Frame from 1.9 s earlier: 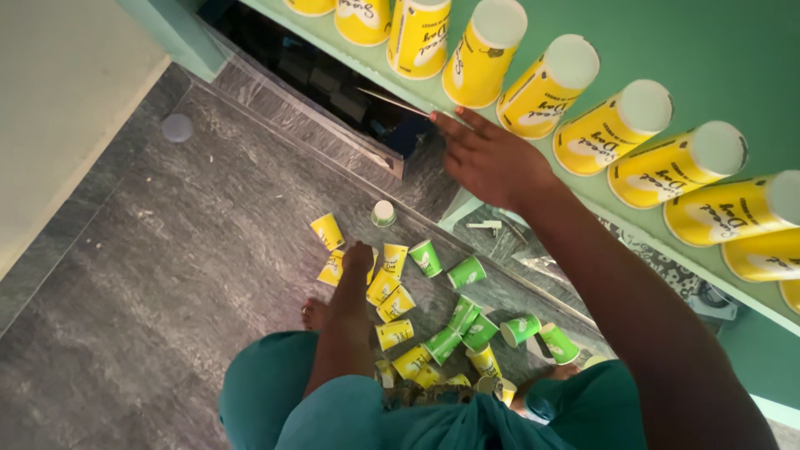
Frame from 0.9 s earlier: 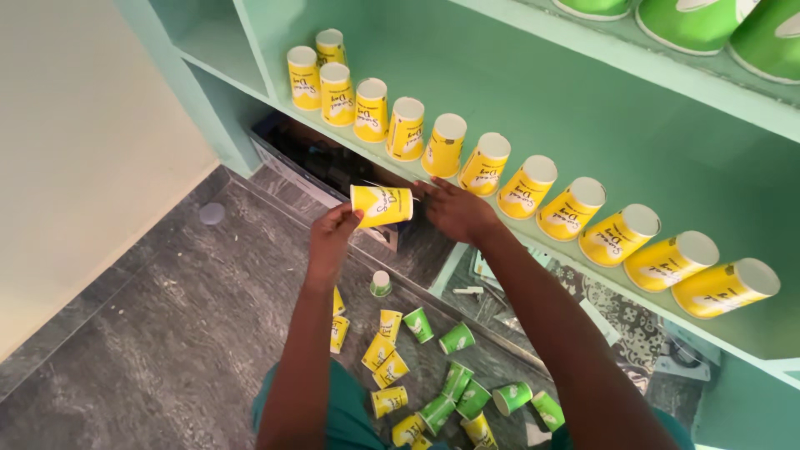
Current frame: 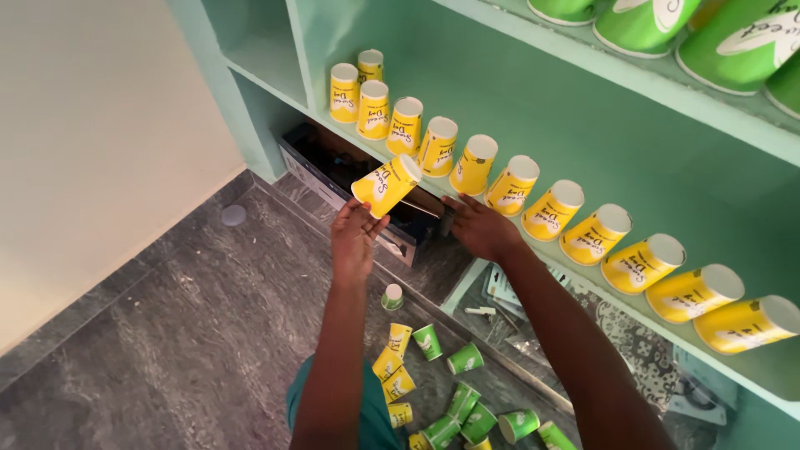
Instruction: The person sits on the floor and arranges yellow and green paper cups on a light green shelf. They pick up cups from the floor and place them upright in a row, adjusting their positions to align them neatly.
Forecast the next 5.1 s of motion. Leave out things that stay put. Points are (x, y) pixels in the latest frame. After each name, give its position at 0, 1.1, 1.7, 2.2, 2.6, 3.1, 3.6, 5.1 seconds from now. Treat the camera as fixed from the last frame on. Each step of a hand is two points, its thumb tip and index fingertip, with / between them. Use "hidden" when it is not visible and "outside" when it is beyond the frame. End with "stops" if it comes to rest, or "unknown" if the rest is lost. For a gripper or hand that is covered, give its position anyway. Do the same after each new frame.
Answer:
yellow paper cup: (386, 185) (394, 194) (396, 196) (403, 197) stops
left hand: (364, 206)/(363, 202) (374, 209)/(374, 202) (378, 213)/(373, 201) (386, 211)/(383, 199) (384, 211)/(381, 200) (386, 211)/(382, 200) (386, 211)/(381, 200) (390, 209)/(386, 206)

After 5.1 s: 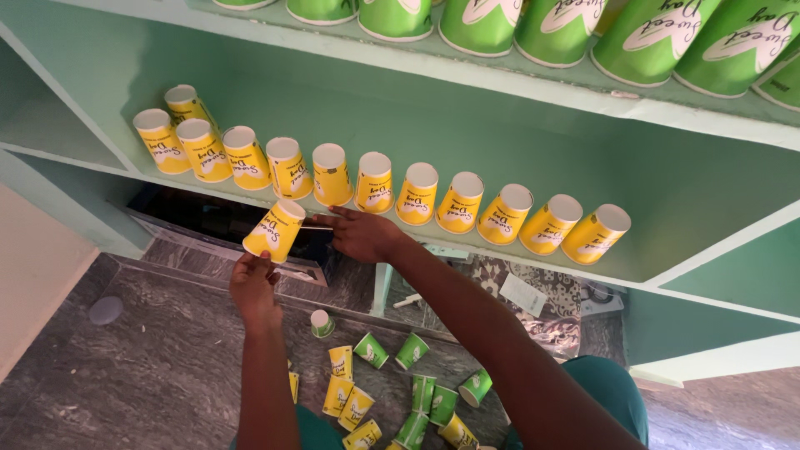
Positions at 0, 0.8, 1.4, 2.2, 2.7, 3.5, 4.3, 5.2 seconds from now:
yellow paper cup: (274, 230) (221, 238) (151, 244) (159, 198) (181, 171) (176, 163) stops
yellow paper cup: hidden hidden (258, 374) (258, 374) (258, 374) (258, 374) (258, 344) (277, 312)
yellow paper cup: (202, 150) (202, 150) (202, 150) (202, 150) (208, 133) (186, 128) stops
left hand: (266, 252)/(261, 250) (244, 262)/(238, 257) (199, 256)/(203, 251) (187, 219)/(193, 219) (204, 194)/(201, 196) (230, 208)/(219, 217) (285, 333)/(281, 331) (279, 297)/(274, 304)

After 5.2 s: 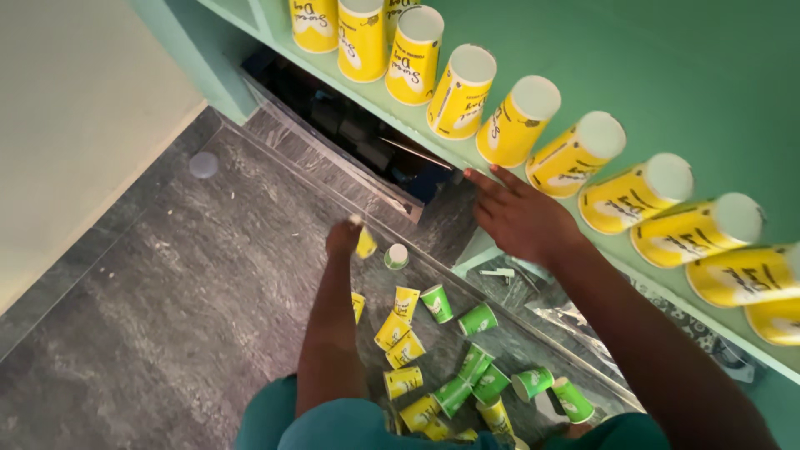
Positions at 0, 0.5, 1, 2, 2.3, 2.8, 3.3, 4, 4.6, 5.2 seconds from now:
yellow paper cup: (362, 239) (373, 178) (351, 128) (384, 92) (392, 88) (398, 73) (399, 73) (400, 72) (412, 78) (412, 78)
yellow paper cup: (414, 55) (414, 55) (414, 55) (410, 43) (415, 39) (421, 27) (429, 25) stops
left hand: (364, 220)/(356, 224) (343, 176)/(344, 171) (357, 159)/(343, 148) (380, 127)/(361, 113) (395, 126)/(374, 119) (395, 127)/(379, 110) (422, 140)/(413, 102) (448, 134)/(414, 94) (452, 131)/(411, 101) (371, 191)/(356, 182)
right hand: (495, 223)/(484, 206) (482, 217)/(480, 208) (482, 215)/(477, 203) (478, 212)/(474, 202) (477, 213)/(472, 200) (478, 214)/(474, 202) (478, 213)/(472, 199) (478, 215)/(473, 201) (480, 215)/(477, 203) (476, 212)/(469, 192)

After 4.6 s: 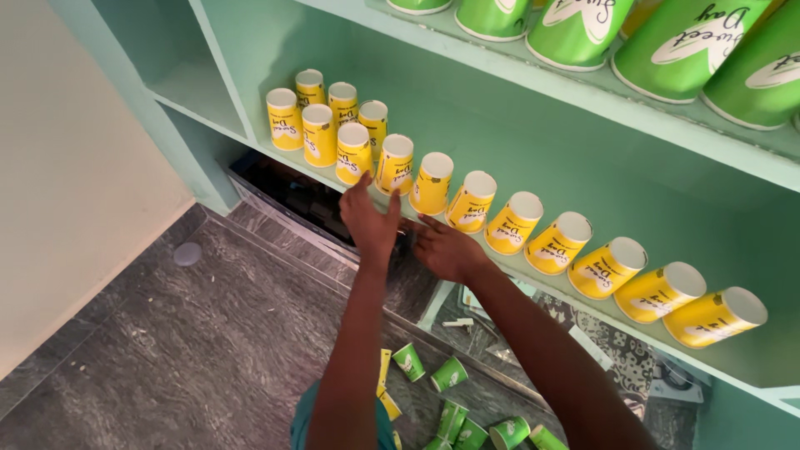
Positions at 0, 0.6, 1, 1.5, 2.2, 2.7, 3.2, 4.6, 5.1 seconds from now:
yellow paper cup: (345, 375) (345, 375) (345, 375) (341, 357) (315, 274) (360, 200) (388, 183) (390, 167) (396, 174)
yellow paper cup: (395, 164) (395, 164) (395, 164) (395, 164) (395, 164) (395, 164) (404, 149) (409, 135) (414, 138)
left hand: (398, 192)/(366, 173) (343, 246)/(330, 239) (352, 334)/(348, 326) (351, 360)/(346, 364) (333, 276)/(299, 285) (379, 212)/(342, 201) (396, 207)/(367, 187) (399, 212)/(399, 202) (399, 223)/(404, 204)

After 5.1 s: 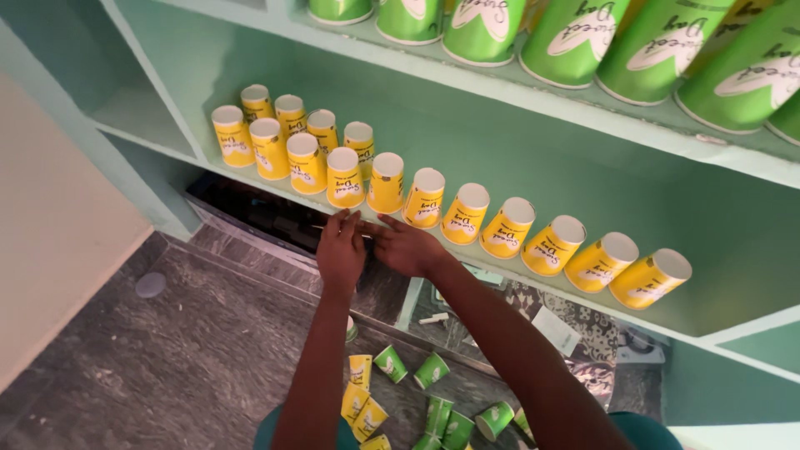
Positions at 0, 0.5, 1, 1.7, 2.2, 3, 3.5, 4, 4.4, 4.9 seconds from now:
yellow paper cup: (360, 369) (360, 369) (360, 369) hidden hidden hidden (371, 332) (415, 290) (424, 276) (393, 244)
left hand: (355, 232)/(357, 213) (363, 248)/(358, 214) (377, 278)/(367, 241) (387, 366)/(384, 348) (366, 348)/(365, 348) (363, 347)/(359, 336) (367, 342)/(357, 305) (411, 316)/(389, 258) (422, 302)/(409, 261) (407, 265)/(371, 233)
right hand: (388, 257)/(386, 251) (384, 254)/(387, 248) (391, 266)/(391, 262) (427, 412)/(425, 394) (375, 397)/(374, 374) (336, 352)/(338, 354) (386, 350)/(383, 345) (447, 315)/(436, 307) (456, 305)/(444, 294) (468, 298)/(471, 287)

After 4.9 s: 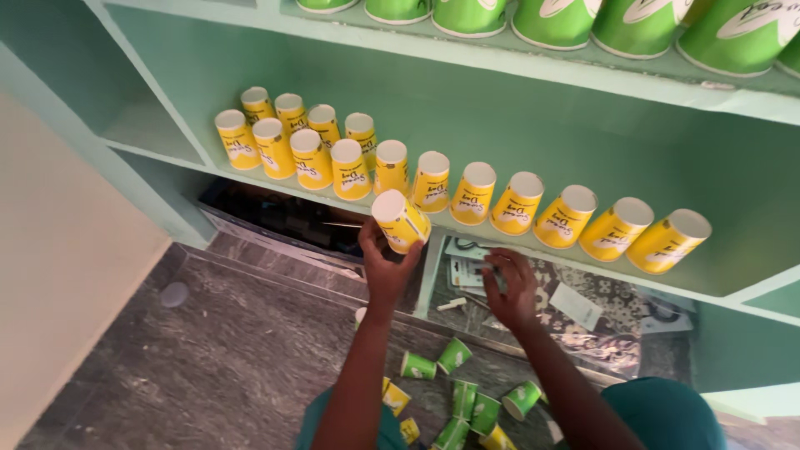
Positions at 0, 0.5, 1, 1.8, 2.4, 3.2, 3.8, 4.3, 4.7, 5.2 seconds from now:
yellow paper cup: (401, 221) (388, 200) (386, 182) (393, 172) stops
yellow paper cup: (379, 385) (379, 385) (379, 385) (379, 385) (379, 385) (379, 385) (381, 371) (383, 359) (407, 305) (431, 248)
yellow paper cup: (391, 167) (393, 162) (396, 145) (399, 137) stops
left hand: (420, 244)/(380, 217) (406, 221)/(363, 200) (399, 210)/(366, 195) (416, 229)/(398, 211) (412, 234)/(387, 213) (386, 297)/(386, 296) (388, 301)/(387, 301) (390, 304)/(384, 299) (405, 288)/(385, 266) (448, 284)/(413, 240)
right hand: (486, 270)/(488, 259) (490, 261)/(496, 246) (489, 259)/(493, 247) (488, 255)/(494, 245) (488, 256)/(494, 246) (415, 338)/(411, 333) (356, 356)/(348, 352) (372, 349)/(365, 348) (435, 307)/(434, 301) (459, 268)/(463, 262)

